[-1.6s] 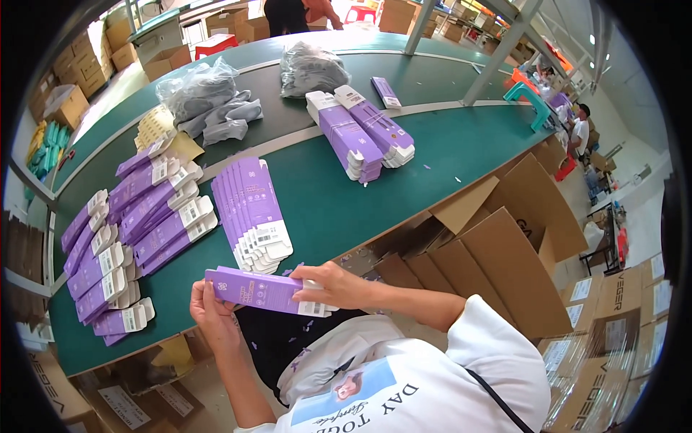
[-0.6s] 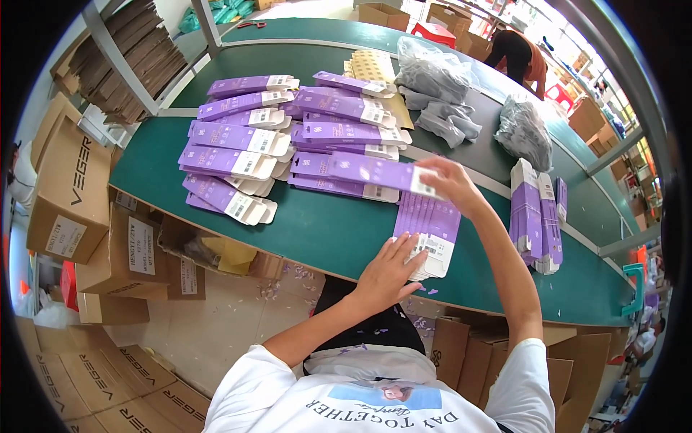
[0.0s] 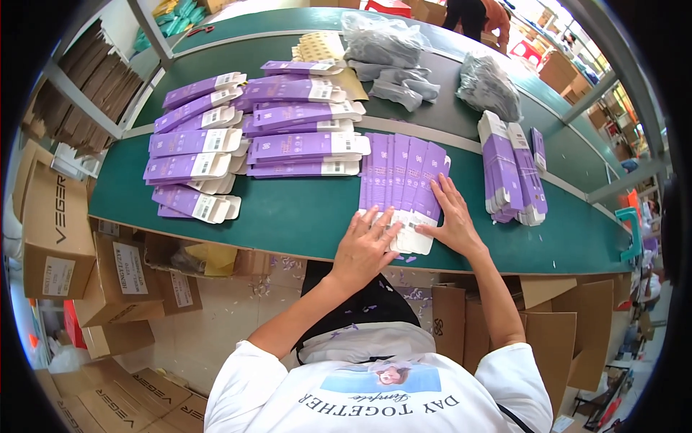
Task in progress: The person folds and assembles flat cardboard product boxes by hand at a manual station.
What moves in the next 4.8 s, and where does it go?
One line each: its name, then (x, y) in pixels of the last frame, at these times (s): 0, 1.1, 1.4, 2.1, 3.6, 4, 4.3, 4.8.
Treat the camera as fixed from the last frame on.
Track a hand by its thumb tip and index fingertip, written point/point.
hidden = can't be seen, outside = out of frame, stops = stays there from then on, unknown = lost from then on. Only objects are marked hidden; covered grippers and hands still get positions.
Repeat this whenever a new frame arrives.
purple cardboard product box: (428, 198) (391, 249) (415, 270) (396, 293) (386, 325) stops
left hand: (396, 252)/(401, 224) (403, 239)/(420, 237) (418, 277)/(422, 270) (383, 324)/(388, 320) (378, 301)/(389, 274) (391, 309)/(395, 303) (395, 310)/(397, 310) (393, 292)/(395, 287)
right hand: (420, 229)/(430, 185) (420, 317)/(417, 300) (415, 269)/(417, 255) (403, 276)/(402, 266) (400, 304)/(400, 288) (408, 309)/(412, 304) (408, 308)/(412, 306) (427, 291)/(430, 289)

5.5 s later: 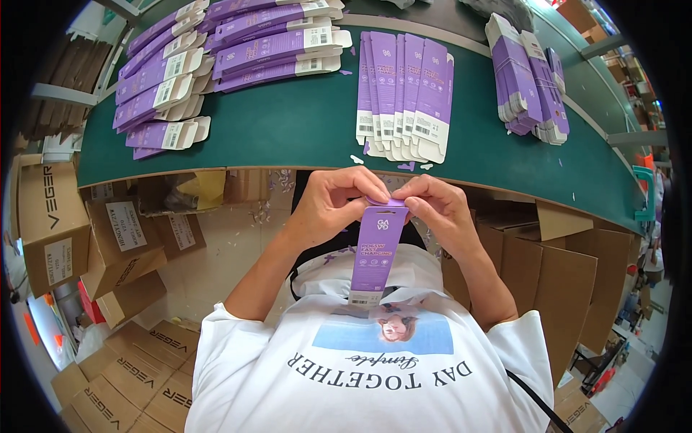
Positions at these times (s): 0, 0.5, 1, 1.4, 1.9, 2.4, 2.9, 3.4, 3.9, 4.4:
purple cardboard product box: (376, 251) (376, 243) (374, 251) (378, 257) (378, 260) (375, 257) (377, 256) (377, 258) (358, 220) (344, 142)
left hand: (378, 209)/(383, 202) (382, 195)/(385, 197) (371, 197)/(378, 203) (383, 197)/(385, 208) (369, 199)/(376, 214) (367, 204)/(375, 208) (367, 199)/(381, 202) (367, 199)/(384, 202) (341, 159)/(347, 160) (259, 131)/(270, 127)
right hand: (405, 201)/(403, 198) (401, 190)/(392, 188) (403, 213)/(399, 206) (412, 216)/(405, 215) (412, 220)/(405, 224) (402, 228)/(401, 221) (410, 220)/(407, 214) (401, 236)/(405, 225) (376, 261)/(370, 232) (397, 139)/(386, 125)

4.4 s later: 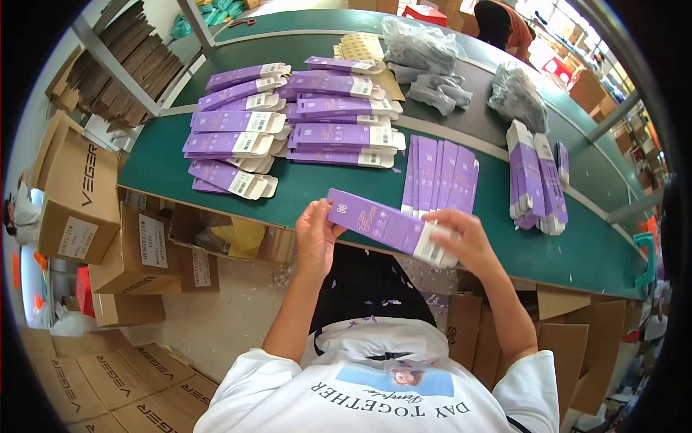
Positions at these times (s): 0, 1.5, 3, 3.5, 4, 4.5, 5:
purple cardboard product box: (389, 227) (356, 128) stops
purple cardboard product box: (462, 186) (401, 299) (438, 264) (421, 279) (405, 298) (407, 304) (410, 307)
left hand: (325, 204)/(334, 203) (444, 285)/(460, 290) (431, 299)/(432, 287) (410, 310)/(414, 303) (399, 276)/(402, 265) (404, 285)/(408, 269) (416, 287)/(421, 250)
right hand: (431, 231)/(424, 218) (420, 317)/(423, 305) (428, 263)/(438, 242) (424, 264)/(425, 257) (398, 288)/(400, 280) (421, 282)/(422, 277) (433, 279)/(437, 268)

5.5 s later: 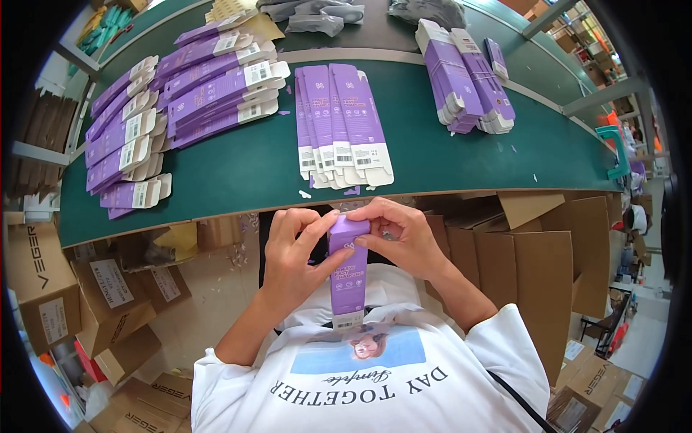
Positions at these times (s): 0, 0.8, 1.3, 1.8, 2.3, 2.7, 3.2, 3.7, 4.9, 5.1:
purple cardboard product box: (348, 271) (347, 272) (351, 272) (351, 274) (350, 275) (350, 276) (342, 273) (344, 272) (339, 264) (320, 231)
left hand: (343, 246)/(338, 215) (348, 242)/(342, 241) (347, 233)/(343, 232) (340, 223)/(336, 214) (338, 238)/(342, 228) (344, 229)/(348, 227) (330, 224)/(335, 223) (324, 220)/(341, 218) (317, 213)/(330, 212) (276, 186)/(286, 186)
right hand: (362, 243)/(351, 219) (363, 242)/(366, 238) (388, 220)/(388, 213) (363, 240)/(372, 240) (366, 220)/(367, 226) (365, 215)/(355, 222) (358, 230)/(353, 228) (366, 226)/(362, 225) (360, 247)/(352, 226) (347, 278)/(336, 251)

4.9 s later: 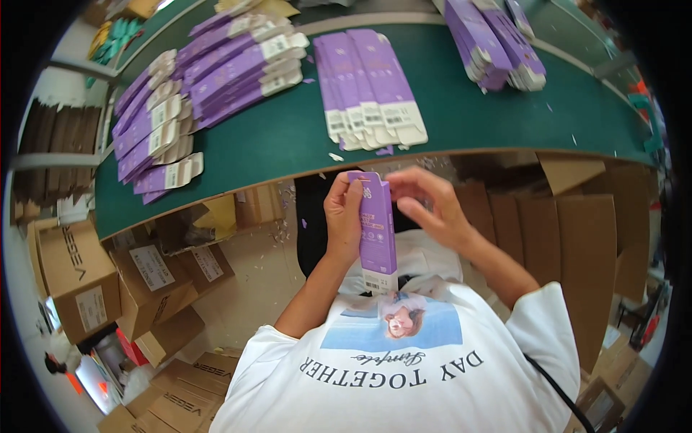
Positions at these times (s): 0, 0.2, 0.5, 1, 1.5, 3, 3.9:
purple cardboard product box: (377, 231) (355, 197) (314, 112) (231, 52) stops
purple cardboard product box: (388, 86) (388, 86) (388, 86) (388, 86) (367, 140) (370, 219) (361, 228)
left hand: (351, 176)/(366, 175) (308, 152)/(318, 151) (247, 146)/(253, 134) (300, 152)/(306, 140) (374, 129)/(390, 124) (361, 202)/(354, 176) (357, 200)/(353, 163)
right hand: (397, 210)/(388, 188) (386, 245)/(374, 217) (375, 112)/(364, 104) (409, 137)/(388, 88) (427, 198)/(415, 177) (379, 199)/(378, 184) (376, 198)/(374, 181)

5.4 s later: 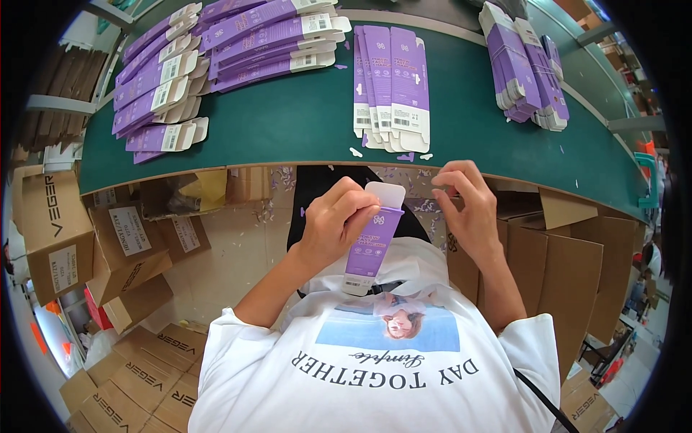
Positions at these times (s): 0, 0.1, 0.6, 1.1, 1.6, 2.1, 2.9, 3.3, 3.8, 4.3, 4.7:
purple cardboard product box: (371, 240) (371, 241) (367, 244) (364, 249) (364, 248) (359, 241) (359, 243) (362, 241) (339, 189) outside (260, 16)
left hand: (375, 206)/(375, 205) (377, 205)/(375, 204) (363, 195)/(366, 185) (357, 209)/(369, 206) (360, 215)/(367, 212) (358, 196)/(361, 196) (357, 197)/(362, 195) (362, 195)/(367, 195) (282, 152)/(288, 150) (303, 166)/(318, 155) (349, 164)/(351, 145)
right hand: (435, 187)/(440, 188) (417, 210)/(424, 210) (387, 222)/(394, 221) (389, 227)/(398, 227) (386, 210)/(378, 202) (382, 208)/(373, 196) (388, 210)/(377, 198) (386, 228)/(379, 206) (382, 232)/(374, 203) outside (417, 138)/(414, 95)

